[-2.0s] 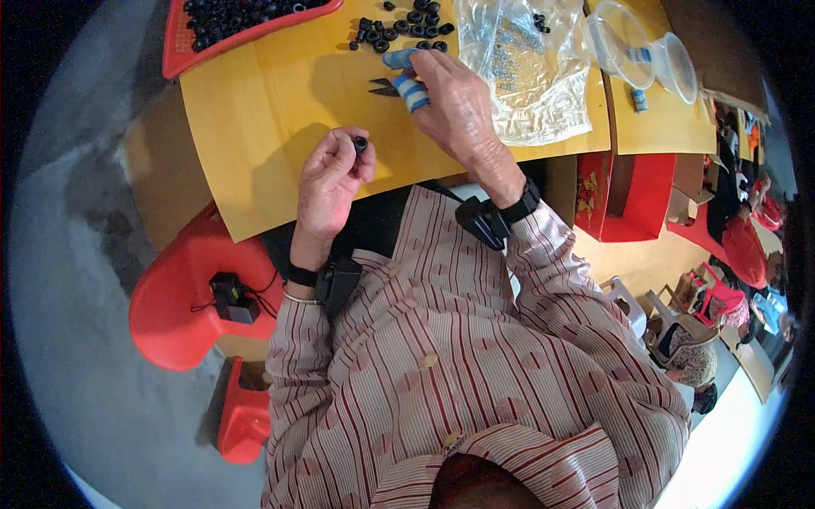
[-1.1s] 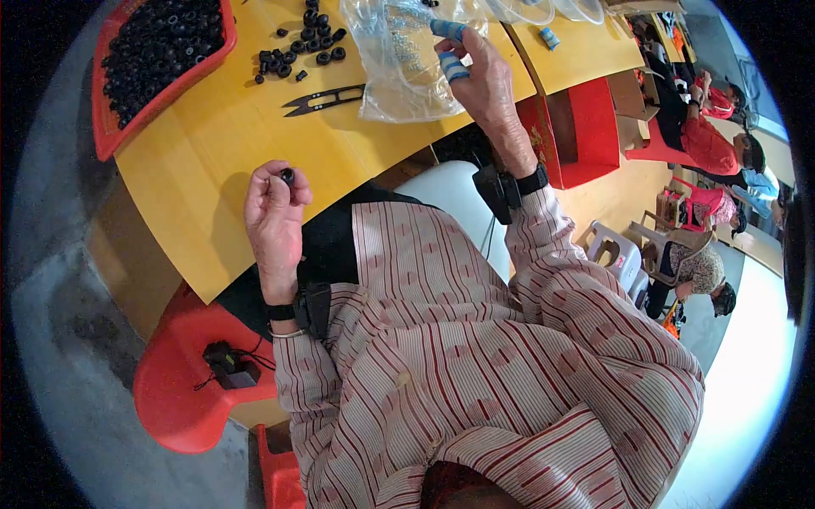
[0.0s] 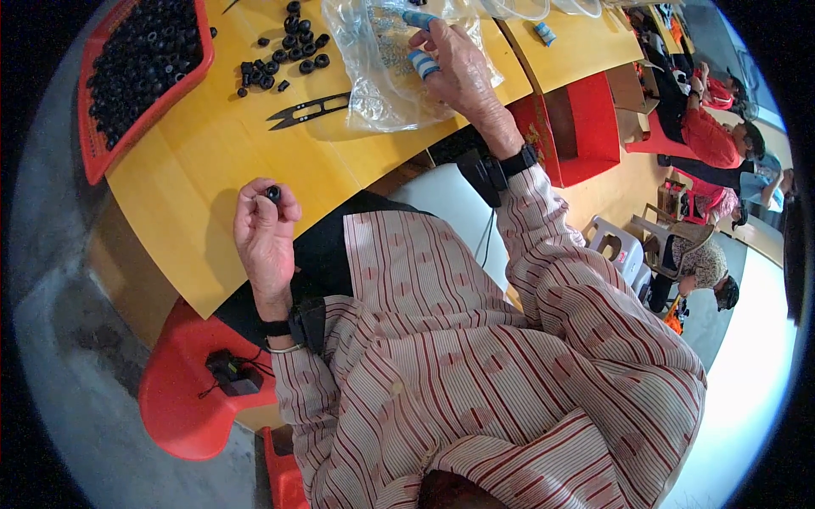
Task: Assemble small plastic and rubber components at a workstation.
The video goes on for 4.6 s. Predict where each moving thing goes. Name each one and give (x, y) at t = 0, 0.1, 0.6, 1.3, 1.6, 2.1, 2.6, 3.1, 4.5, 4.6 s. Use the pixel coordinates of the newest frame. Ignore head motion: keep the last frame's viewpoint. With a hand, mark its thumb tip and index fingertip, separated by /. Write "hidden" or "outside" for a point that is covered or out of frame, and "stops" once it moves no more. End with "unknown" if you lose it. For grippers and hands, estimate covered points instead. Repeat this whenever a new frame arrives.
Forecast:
black plastic cord-lock housing: (273, 193) (273, 194) (278, 190) (301, 203) (296, 190) (323, 187) (340, 178) (326, 176) (285, 163) (280, 162)
small metal spring: hidden hidden hidden hidden (327, 176) (341, 202) (349, 183) (326, 174) hidden hidden
left hand: (263, 198)/(271, 184) (263, 198)/(269, 183) (267, 195)/(274, 182) (292, 212)/(294, 182) (270, 208)/(301, 164) (291, 196)/(334, 162) (311, 176)/(343, 169) (297, 168)/(330, 163) (292, 169)/(288, 157) (285, 167)/(282, 155)
right hand: (424, 57)/(422, 39) (424, 58)/(420, 40) (429, 54)/(426, 32) (379, 164)/(354, 131) (381, 168)/(335, 123) (387, 188)/(329, 150) (382, 174)/(352, 161) (375, 162)/(330, 140) (312, 74)/(294, 60) (306, 80)/(278, 53)

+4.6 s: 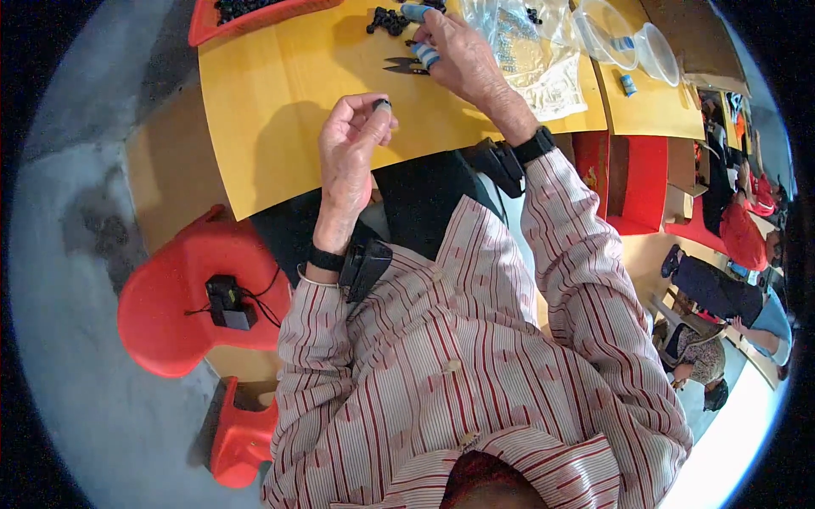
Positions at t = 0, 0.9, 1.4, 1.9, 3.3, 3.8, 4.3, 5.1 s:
black plastic cord-lock housing: (382, 104) (377, 99) (403, 115) (412, 118) (410, 133) stops
small black plastic plunger: (410, 43) (393, 113) (431, 112) (429, 116) (420, 140) (415, 147) hidden hidden
left hand: (387, 110)/(385, 100) (378, 102)/(376, 91) (403, 123)/(401, 105) (419, 129)/(411, 110) (397, 127)/(402, 118) (402, 131)/(402, 129) (411, 137)/(406, 124) (416, 141)/(412, 125)
right hand: (428, 47)/(415, 12) (413, 124)/(395, 73) (443, 122)/(442, 66) (445, 128)/(440, 73) (439, 142)/(419, 107) (439, 161)/(421, 141) (440, 151)/(418, 108) (416, 166)/(423, 115)

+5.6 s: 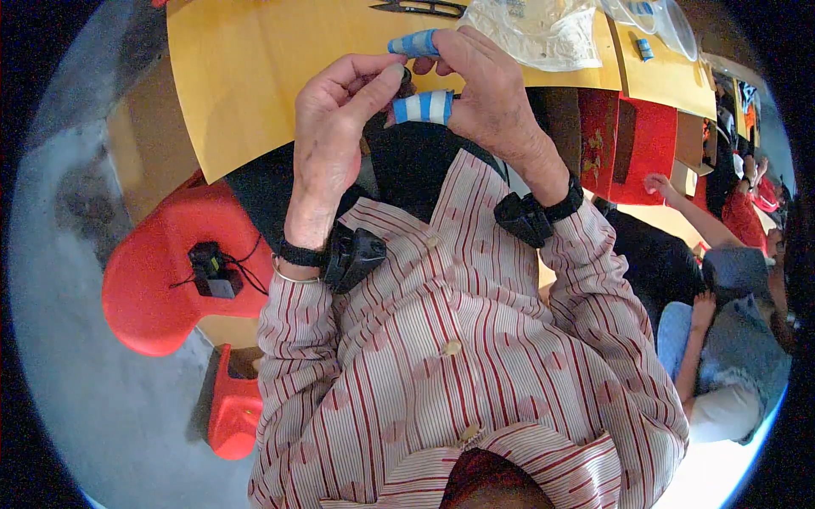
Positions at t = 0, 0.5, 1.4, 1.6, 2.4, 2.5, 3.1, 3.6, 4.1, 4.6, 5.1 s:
black plastic cord-lock housing: (402, 76) (406, 78) (403, 69) (402, 66) (387, 85) (391, 66) (393, 76) (396, 78) (394, 73) (384, 69) (392, 69)
left hand: (395, 73)/(401, 62) (398, 71)/(377, 42) (404, 64)/(381, 32) (397, 61)/(378, 32) (384, 75)/(369, 45) (388, 64)/(372, 37) (377, 66)/(370, 37) (389, 65)/(376, 36) (393, 61)/(377, 33) (379, 60)/(366, 39) (385, 59)/(371, 40)
right hand: (407, 103)/(417, 52) (413, 102)/(421, 64) (399, 94)/(415, 64) (396, 96)/(416, 70) (379, 109)/(401, 88) (382, 102)/(408, 80) (389, 108)/(398, 59) (388, 112)/(404, 71) (391, 104)/(405, 69) (394, 102)/(400, 68) (397, 99)/(394, 64)

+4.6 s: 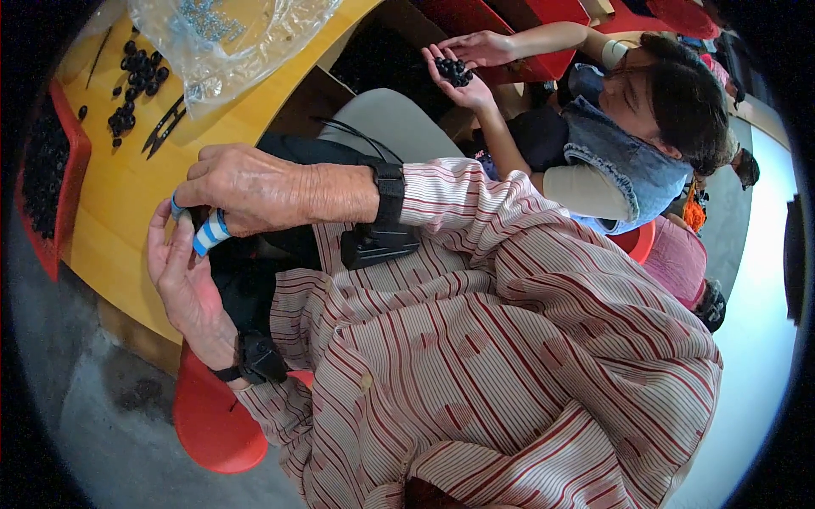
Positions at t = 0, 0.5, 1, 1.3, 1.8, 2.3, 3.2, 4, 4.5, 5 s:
black plastic cord-lock housing: (189, 218) (192, 211) (188, 217) (189, 222) (193, 219) (187, 221) (196, 193) (195, 193) (196, 196) (195, 210)
small black plastic plunger: hidden hidden hidden hidden hidden hidden (205, 203) (205, 205) (205, 206) (206, 220)
left hand: (177, 221)/(169, 200) (177, 220)/(171, 198) (172, 222)/(165, 200) (177, 220)/(170, 196) (184, 216)/(180, 186) (176, 215)/(172, 186) (157, 200)/(168, 166) (166, 195)/(179, 165) (170, 197)/(178, 171) (178, 252)/(172, 185)
right hand: (211, 233)/(192, 210) (212, 227)/(188, 210) (209, 226)/(187, 212) (212, 226)/(188, 212) (214, 222)/(189, 208) (209, 222)/(187, 209) (214, 218)/(190, 183) (213, 216)/(195, 186) (210, 225)/(208, 188) (215, 237)/(209, 198)

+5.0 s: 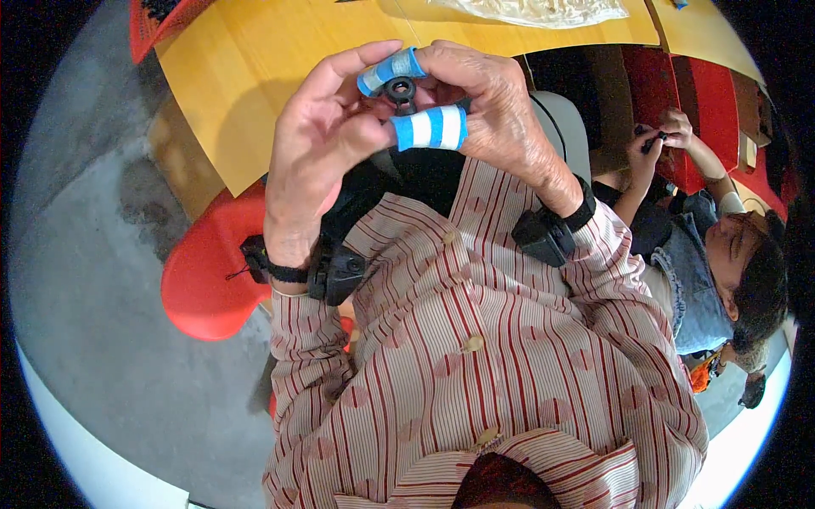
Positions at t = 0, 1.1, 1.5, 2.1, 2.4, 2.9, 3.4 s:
black plastic cord-lock housing: (400, 90) (394, 99) (394, 108) (390, 119) (393, 111) (391, 114) (393, 108)
small black plastic plunger: (405, 108) (400, 115) (398, 125) (393, 135) (397, 126) hidden hidden
left hand: (381, 121)/(386, 47) (432, 160)/(383, 59) (431, 175)/(381, 66) (426, 179)/(376, 78) (405, 178)/(373, 70) (397, 120)/(386, 74) (400, 114)/(398, 93)
right hand: (392, 129)/(410, 89) (390, 141)/(394, 92) (389, 147)/(394, 98) (382, 158)/(391, 109) (394, 142)/(394, 97) (405, 135)/(396, 97) (423, 130)/(402, 93)

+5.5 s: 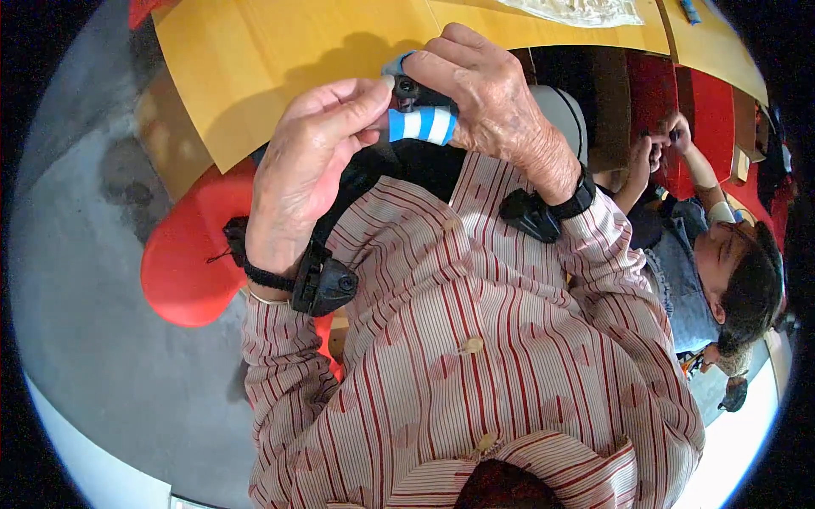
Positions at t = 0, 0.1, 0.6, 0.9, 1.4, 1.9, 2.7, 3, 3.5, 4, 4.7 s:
black plastic cord-lock housing: (405, 88) (407, 87) (410, 88) (402, 84) (394, 88) (403, 91) (408, 85) (410, 84) (408, 93) (417, 104) (428, 98)
left hand: (379, 80)/(394, 95) (382, 81)/(395, 97) (398, 83)/(403, 91) (410, 95)/(408, 97) (399, 91)/(399, 96) (401, 87)/(401, 96) (385, 72)/(394, 93) (407, 126)/(377, 64) (442, 151)/(416, 61) (448, 154)/(427, 73) (456, 143)/(441, 63)
right hand: (407, 118)/(409, 73) (406, 120)/(410, 75) (401, 122)/(401, 74) (417, 110)/(406, 64) (402, 114)/(392, 71) (410, 115)/(405, 73) (421, 118)/(415, 74) (406, 132)/(406, 72) (401, 129)/(409, 87) (406, 141)/(412, 95) (421, 135)/(434, 92)

